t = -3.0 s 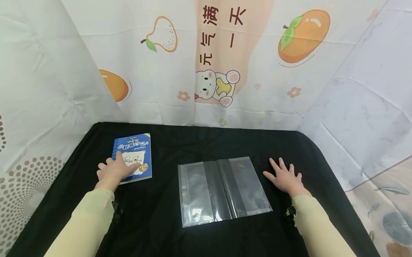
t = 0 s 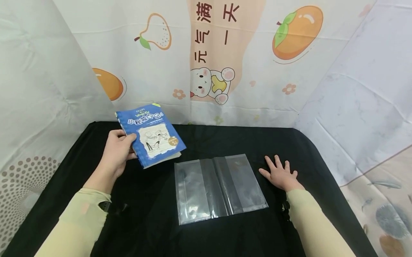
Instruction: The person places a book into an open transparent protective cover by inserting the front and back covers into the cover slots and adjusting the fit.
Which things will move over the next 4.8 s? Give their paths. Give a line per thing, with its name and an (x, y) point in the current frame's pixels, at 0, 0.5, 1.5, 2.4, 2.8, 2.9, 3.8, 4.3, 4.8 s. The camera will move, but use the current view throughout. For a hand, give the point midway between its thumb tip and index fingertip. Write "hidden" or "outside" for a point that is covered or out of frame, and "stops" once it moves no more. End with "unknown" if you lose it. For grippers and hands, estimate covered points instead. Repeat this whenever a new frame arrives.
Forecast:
blue paperback book: (151, 136) (180, 137) (226, 154) (235, 172) (237, 175) (236, 177) (233, 179) (229, 179) (229, 179)
left hand: (131, 132) (159, 136) (206, 151) (218, 168) (220, 172) (220, 173) (220, 180) (212, 186) (198, 195)

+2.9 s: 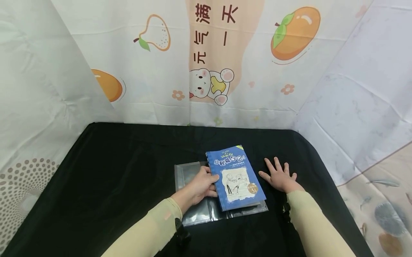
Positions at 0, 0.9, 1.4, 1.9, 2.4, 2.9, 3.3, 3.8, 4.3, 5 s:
transparent plastic book cover: (214, 199) (214, 199) (214, 199) (214, 199) (207, 192) (205, 190) stops
left hand: (219, 174) (219, 181) (211, 187) (197, 196) unknown

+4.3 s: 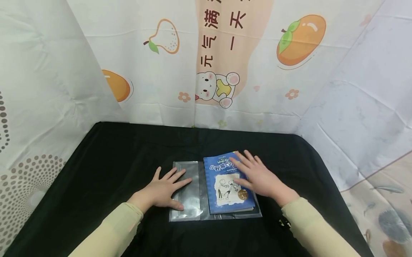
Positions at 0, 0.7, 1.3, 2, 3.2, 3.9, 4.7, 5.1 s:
transparent plastic book cover: (205, 191) (206, 190) (206, 190) (206, 190) hidden hidden (210, 184) (210, 184)

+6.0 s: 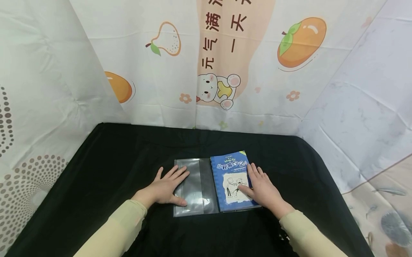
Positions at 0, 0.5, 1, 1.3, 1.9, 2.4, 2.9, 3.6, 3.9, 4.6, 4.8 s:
right hand: (248, 177) (244, 176) (241, 176) (240, 175) (235, 175) (229, 173) (224, 172) (220, 171) (222, 172) (219, 174) (217, 175)

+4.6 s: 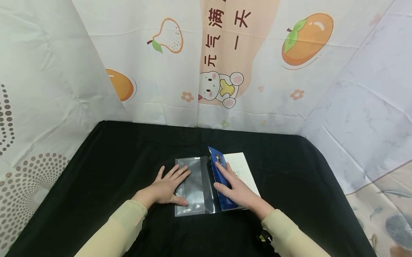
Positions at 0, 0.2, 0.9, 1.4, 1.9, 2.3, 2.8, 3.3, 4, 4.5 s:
transparent plastic book cover: (210, 185) (210, 185) (210, 185) (210, 185) (210, 185) (210, 185) (210, 185) (210, 185) (197, 189) (196, 189)
right hand: (220, 174) (219, 175) (216, 178) (215, 179) (215, 182) (215, 183) (213, 183) (211, 183) stops

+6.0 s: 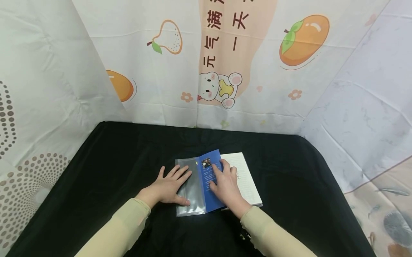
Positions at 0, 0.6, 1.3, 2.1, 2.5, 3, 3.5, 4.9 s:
right hand: (216, 174) (219, 171) (225, 178) (225, 181) (224, 181) (222, 180) (220, 180) (216, 183)

